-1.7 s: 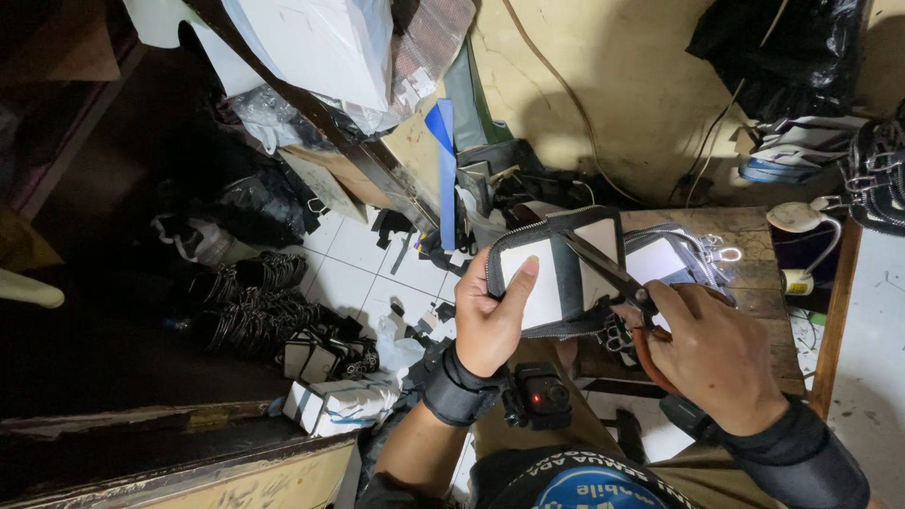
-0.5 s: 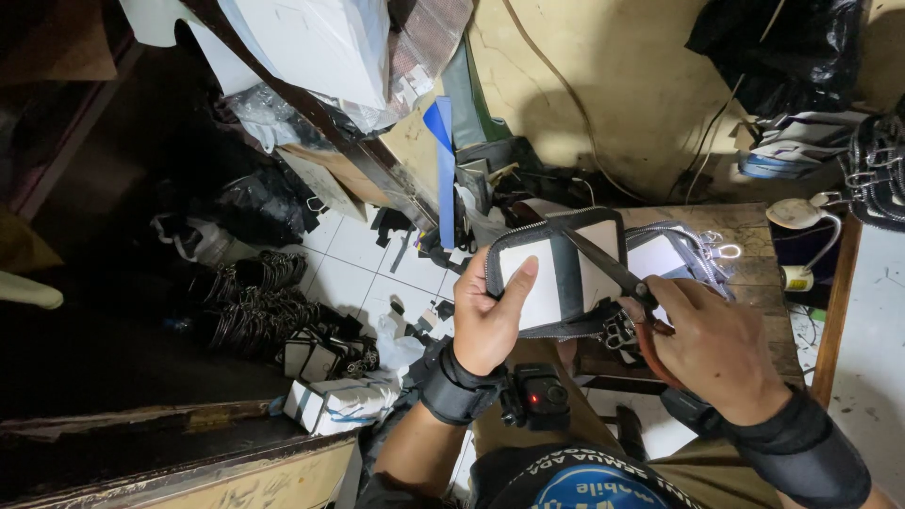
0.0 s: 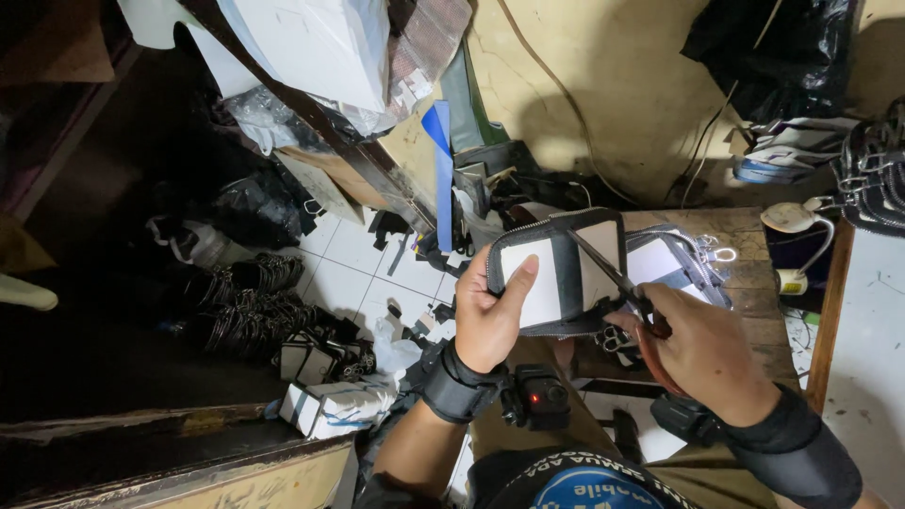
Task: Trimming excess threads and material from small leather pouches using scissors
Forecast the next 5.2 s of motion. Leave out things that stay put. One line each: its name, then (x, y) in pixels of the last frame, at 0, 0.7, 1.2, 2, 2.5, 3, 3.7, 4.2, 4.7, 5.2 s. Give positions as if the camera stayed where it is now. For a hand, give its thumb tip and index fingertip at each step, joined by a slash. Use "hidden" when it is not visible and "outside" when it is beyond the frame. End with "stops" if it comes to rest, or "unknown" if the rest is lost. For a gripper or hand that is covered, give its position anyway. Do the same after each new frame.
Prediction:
scissors with orange handles: (635, 300) (656, 300) (645, 290) (697, 257) (646, 291) (603, 313) (612, 309) (679, 278) (663, 286) (782, 274)
black zippered pouch with white lining: (557, 271) (561, 271) (616, 259) (596, 276) (541, 265) (551, 271) (559, 271) (543, 251) (550, 254) (628, 264)
left hand: (531, 260)/(531, 247) (528, 252)/(527, 238) (602, 288)/(622, 235) (551, 264)/(535, 259) (493, 249)/(481, 252) (505, 260)/(495, 260) (514, 260)/(501, 260) (491, 241)/(473, 236) (498, 241)/(485, 231) (574, 273)/(575, 231)
right hand: (612, 327)/(639, 311) (638, 332)/(637, 321) (603, 326)/(634, 269) (665, 280)/(678, 299) (638, 320)/(625, 294) (618, 340)/(577, 339) (608, 336)/(593, 337) (648, 299)/(649, 277) (626, 296)/(634, 299) (736, 284)/(756, 331)

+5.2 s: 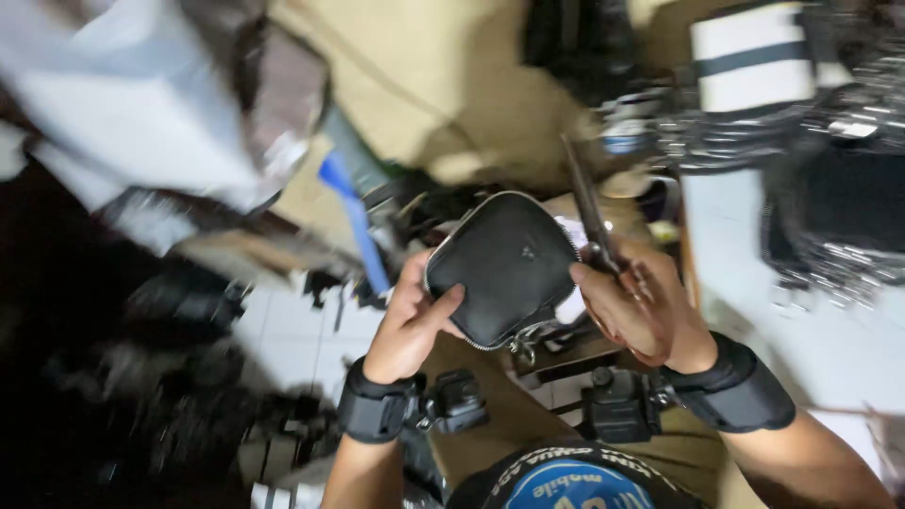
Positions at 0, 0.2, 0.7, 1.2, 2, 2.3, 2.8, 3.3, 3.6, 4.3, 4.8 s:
scissors with orange handles: (604, 250) (713, 230) outside outside (665, 243) (649, 247) (581, 230) (541, 238) (502, 323) (482, 339) (493, 347)
black zippered pouch with white lining: (502, 269) (584, 239) (834, 206) (829, 211) (829, 211) (829, 211) hidden hidden hidden hidden hidden
black zippered pouch with white lining: (552, 274) (552, 274) (552, 274) (552, 274) (547, 268) (536, 253) (479, 258) (387, 266) (355, 256) (354, 258) (348, 258)
left hand: (459, 290)/(450, 251) (529, 264)/(514, 229) (762, 200)/(739, 179) (587, 195)/(581, 177) (524, 262)/(502, 235) (502, 250)/(508, 221) (443, 269)/(441, 249) (382, 277)/(382, 256) (356, 268)/(351, 246) (349, 277)/(336, 247) (346, 276)/(331, 250)
right hand: (571, 269)/(601, 305) (678, 251)/(677, 246) outside (884, 248)/(900, 251) (641, 262)/(652, 248) (626, 257)/(630, 235) (545, 242)/(580, 268) (520, 259)/(520, 240) (515, 359)/(498, 355) (498, 364)/(476, 370) (498, 375)/(486, 372)

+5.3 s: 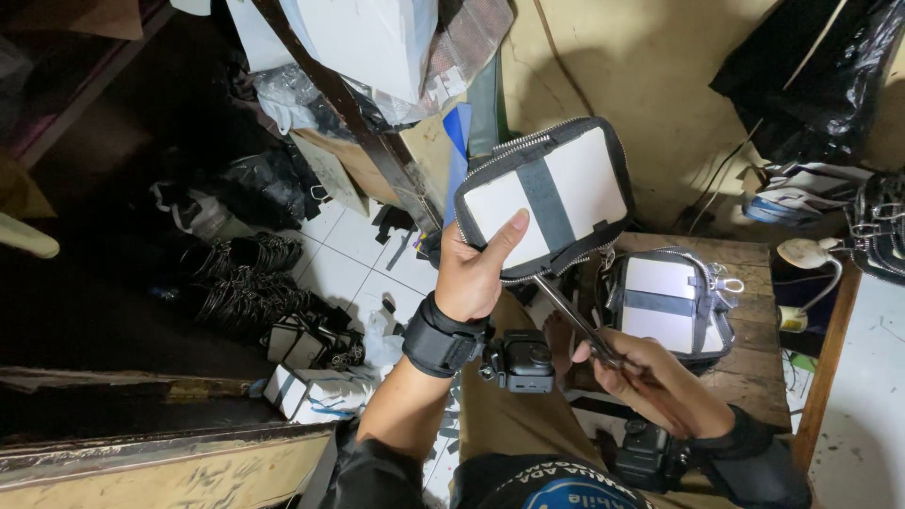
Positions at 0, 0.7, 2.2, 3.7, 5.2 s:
scissors with orange handles: (598, 344) (642, 312) (681, 305) (704, 297) (705, 300)
black zippered pouch with white lining: (544, 201) (590, 252) (582, 259) (605, 289) (572, 183)
left hand: (521, 219)/(515, 187) (560, 266)/(561, 245) (553, 264)/(554, 240) (582, 252)/(599, 244) (535, 207)/(542, 172)
right hand: (594, 372)/(577, 364) (650, 348)/(605, 335) (656, 317)/(670, 271) (665, 313)/(663, 315) (708, 326)/(653, 315)

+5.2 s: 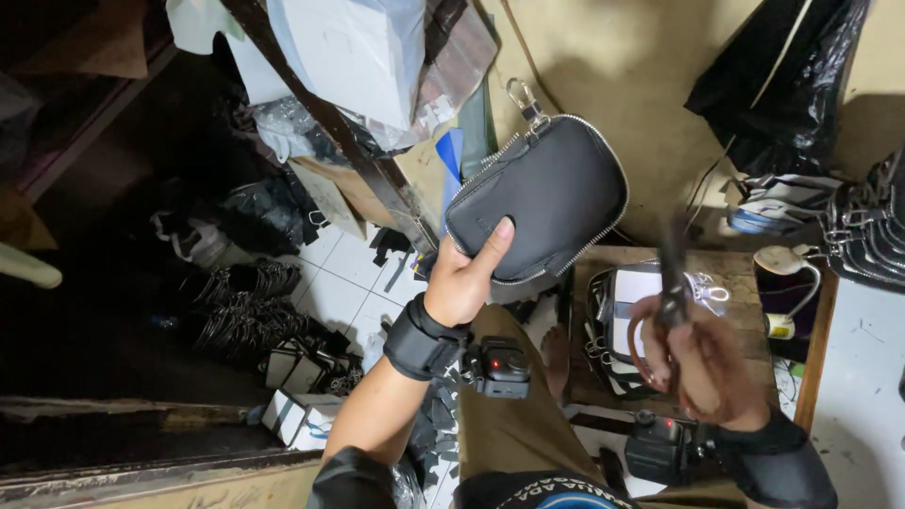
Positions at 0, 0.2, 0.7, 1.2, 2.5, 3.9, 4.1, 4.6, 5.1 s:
scissors with orange handles: (673, 304) (623, 331) (612, 335) (611, 335) (709, 326) outside outside (813, 343) (762, 333)
black zippered pouch with white lining: (537, 201) (537, 205) (531, 205) (528, 208) (586, 222) outside stops
left hand: (507, 224)/(513, 191) (501, 228)/(507, 197) (495, 228)/(506, 208) (493, 233)/(501, 205) (554, 240)/(555, 211) outside/(902, 312) (803, 267)/(774, 258) (612, 278)/(586, 257) (605, 308)/(578, 301)
right hand: (677, 329)/(628, 322) (636, 360)/(590, 351) (627, 356)/(582, 357) (623, 358)/(582, 359) (704, 353)/(665, 334) outside outside (797, 348)/(772, 337) (742, 335)/(721, 327)

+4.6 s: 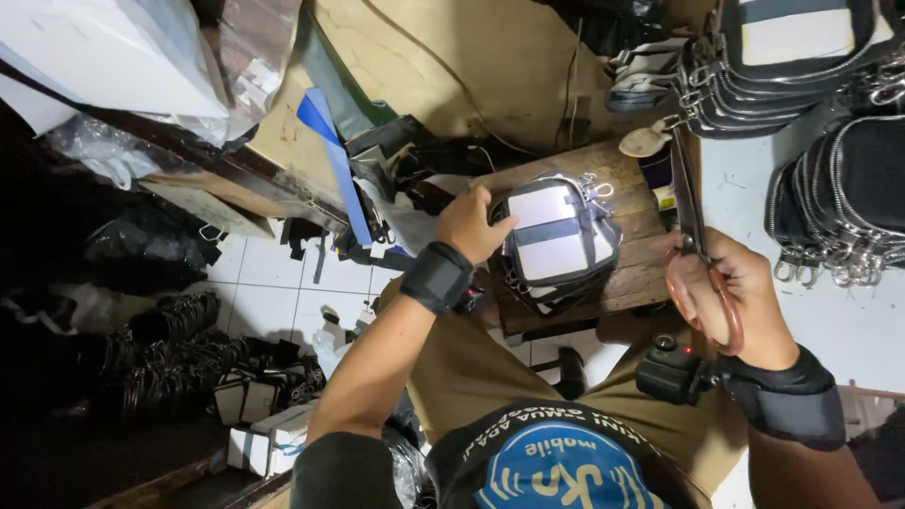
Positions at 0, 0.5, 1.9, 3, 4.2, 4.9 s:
scissors with orange handles: (693, 243) (650, 243) (525, 298) (540, 292) (549, 258) (621, 243)
black zippered pouch with white lining: (549, 232) (546, 231) (461, 248) (488, 239) (439, 211) (490, 207)
left hand: (517, 219)/(487, 205) (519, 250)/(492, 252) (416, 207)/(408, 214) (435, 217)/(428, 219) (440, 199)/(436, 209) (444, 216)/(443, 206)
right hand: (679, 254)/(657, 247) (633, 250)/(615, 247) (530, 328)/(503, 322) (537, 317)/(511, 314) (543, 280)/(550, 263) (604, 250)/(585, 241)

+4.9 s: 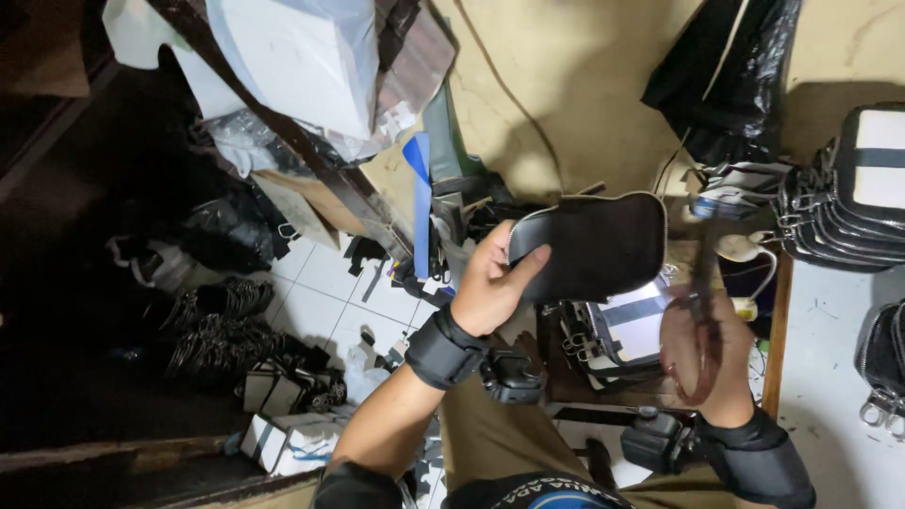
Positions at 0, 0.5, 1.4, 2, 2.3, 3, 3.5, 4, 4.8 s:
scissors with orange handles: (699, 308) (612, 316) (606, 319) (708, 291) (874, 346) outside (887, 350) (749, 327) (648, 309)
black zippered pouch with white lining: (588, 249) (574, 258) (571, 264) (594, 260) (719, 297) outside outside outside hidden
black zippered pouch with white lining: (632, 314) (632, 314) (632, 314) (632, 314) (632, 314) (632, 314) (634, 301) (630, 300) (621, 248)
left hand: (546, 247)/(547, 238) (530, 264)/(531, 245) (530, 269)/(531, 253) (555, 260)/(559, 236) (690, 289)/(698, 276) (855, 306)/(835, 296) (606, 283)/(593, 254) (609, 301)/(593, 268) (573, 249)/(560, 230)
right hand: (682, 311)/(663, 300) (614, 338)/(576, 333) (588, 336)/(581, 329) (671, 308)/(680, 295) (826, 340)/(813, 367) outside (841, 346)/(837, 331) (721, 329)/(719, 318) (646, 330)/(607, 314)

